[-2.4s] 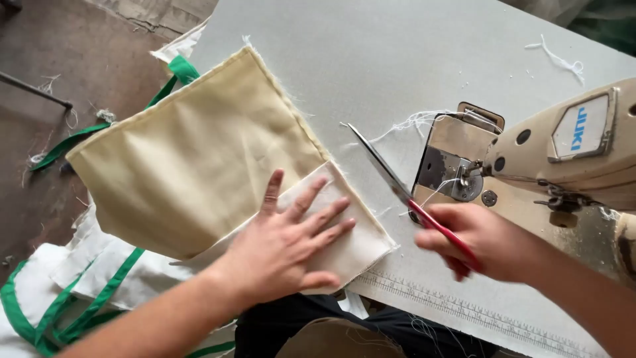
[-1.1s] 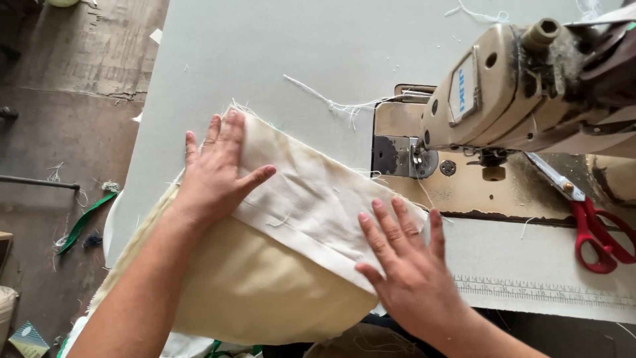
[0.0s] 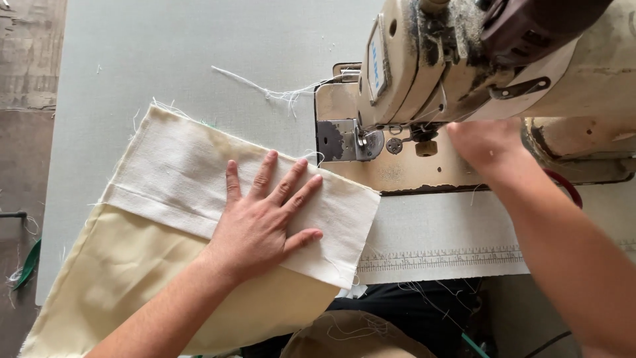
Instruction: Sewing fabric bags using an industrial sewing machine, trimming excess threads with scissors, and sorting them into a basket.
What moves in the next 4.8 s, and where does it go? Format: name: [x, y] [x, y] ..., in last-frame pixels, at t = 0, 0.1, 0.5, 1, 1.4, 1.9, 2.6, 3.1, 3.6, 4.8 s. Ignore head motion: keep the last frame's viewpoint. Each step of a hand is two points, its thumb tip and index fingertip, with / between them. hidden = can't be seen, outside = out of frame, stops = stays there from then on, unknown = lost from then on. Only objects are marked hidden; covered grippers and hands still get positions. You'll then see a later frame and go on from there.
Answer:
cream-lined bag panel with pocket and green strap: [204, 244] [202, 243] [248, 244] [256, 272] [250, 257] [241, 238] [244, 252] [247, 245] [250, 242] [243, 253]
left hand: [320, 237]/[320, 176] [320, 234]/[318, 174] [218, 174]/[191, 130] [233, 202]/[185, 155] [358, 217]/[359, 172] [349, 203]/[350, 156] [205, 157]/[179, 122] [208, 157]/[178, 120] [224, 156]/[190, 115] [362, 226]/[351, 210]
right hand: [468, 91]/[486, 106] [432, 150]/[445, 168] [353, 260]/[351, 209] [362, 245]/[350, 198] [360, 236]/[364, 182] [351, 215]/[356, 160] [351, 227]/[361, 172] [351, 221]/[360, 166] [355, 214]/[363, 158] [366, 263]/[370, 221]

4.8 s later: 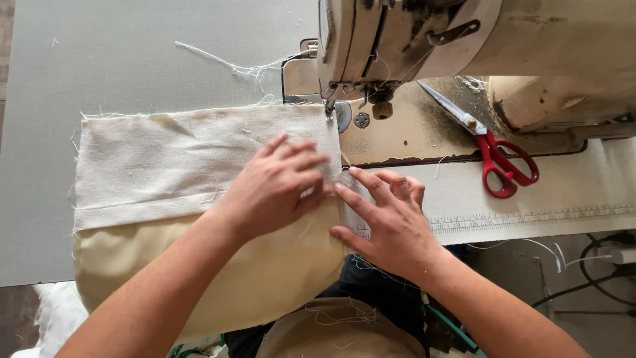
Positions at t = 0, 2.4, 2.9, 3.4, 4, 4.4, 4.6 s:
red-handled scissors: [483, 135] [483, 135] [484, 146] [333, 288] [307, 244] [293, 219] [318, 227]
cream-lined bag panel with pocket and green strap: [209, 219] [141, 107] [166, 234] [173, 264] [164, 249] [163, 246] [164, 242]
left hand: [329, 192]/[318, 176] [262, 84]/[242, 24] [258, 148]/[241, 90] [281, 192]/[255, 128] [273, 191]/[253, 126] [269, 185]/[246, 120] [270, 182]/[246, 120]

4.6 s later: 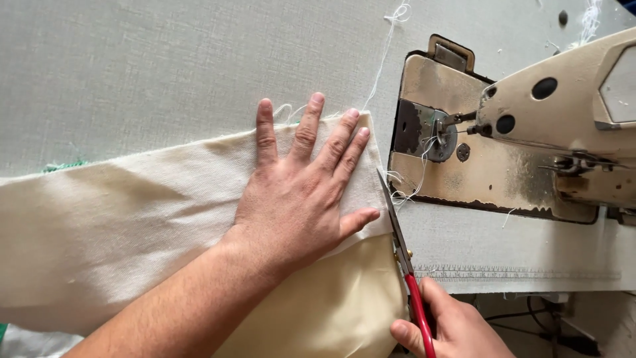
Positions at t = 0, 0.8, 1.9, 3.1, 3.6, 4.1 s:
red-handled scissors: [408, 273] [398, 238] [415, 208] [467, 218] [552, 190] [552, 190]
cream-lined bag panel with pocket and green strap: [219, 268] [218, 258] [210, 275] [109, 282] [227, 281] [257, 257]
left hand: [381, 217]/[367, 126] [376, 207]/[362, 115] [375, 215]/[366, 126] outside/[324, 337] outside [348, 245]/[384, 176]
right hand: [391, 323]/[418, 319] [388, 293]/[378, 277] [416, 242]/[424, 258] [467, 271]/[497, 260] [469, 230]/[467, 191] [461, 168]/[468, 160]

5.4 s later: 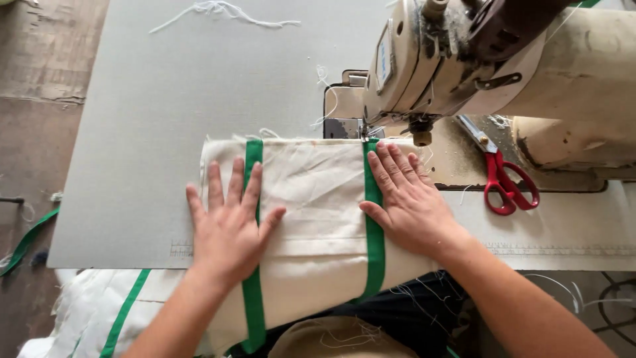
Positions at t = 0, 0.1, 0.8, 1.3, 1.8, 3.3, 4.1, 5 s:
cream-lined bag panel with pocket and green strap: [313, 239] [314, 231] [315, 210] [308, 206] [306, 206] [314, 194] [308, 166] [305, 149]
left hand: [280, 207]/[254, 163] [274, 204]/[242, 161] [365, 193]/[364, 147] [363, 199]/[371, 151] [364, 208]/[370, 151] [366, 199]/[361, 153] [361, 163]/[356, 116] [355, 129]/[354, 92]
right hand: [354, 209]/[367, 156] [361, 206]/[370, 153] [364, 198]/[373, 145] [547, 161]/[558, 147] [568, 178]/[571, 171] [370, 241]/[370, 200] [364, 205]/[366, 165] [555, 161]/[566, 156]

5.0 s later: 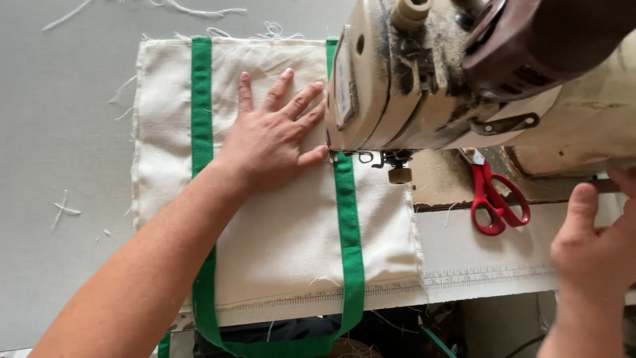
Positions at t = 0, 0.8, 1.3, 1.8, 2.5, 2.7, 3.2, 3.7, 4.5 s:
red-handled scissors: [480, 166] [480, 166] [480, 166] [480, 166] [480, 166] [480, 166] [480, 166] [480, 166] outside
cream-lined bag panel with pocket and green strap: [273, 174] [261, 163] [272, 167] [120, 120] [91, 97] [60, 88] [96, 133] [134, 233] [150, 242]
left hand: [332, 149]/[329, 100] [335, 162]/[307, 98] [363, 176]/[317, 114] [226, 163]/[190, 95] [163, 118]/[165, 89] [118, 102]/[127, 88] [154, 208]/[149, 128] [230, 248]/[201, 180] [312, 309]/[274, 234]

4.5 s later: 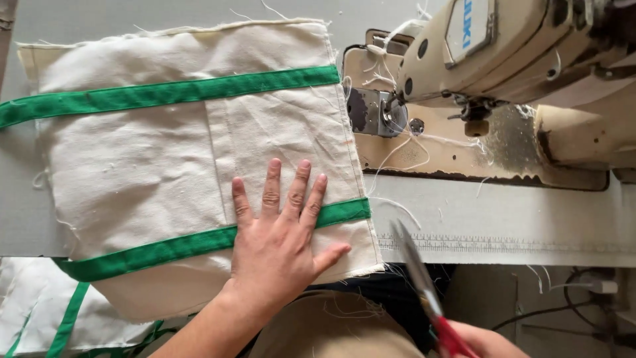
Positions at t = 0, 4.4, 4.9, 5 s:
cream-lined bag panel with pocket and green strap: [204, 164] [14, 98] stops
left hand: [352, 249]/[325, 174] outside outside outside

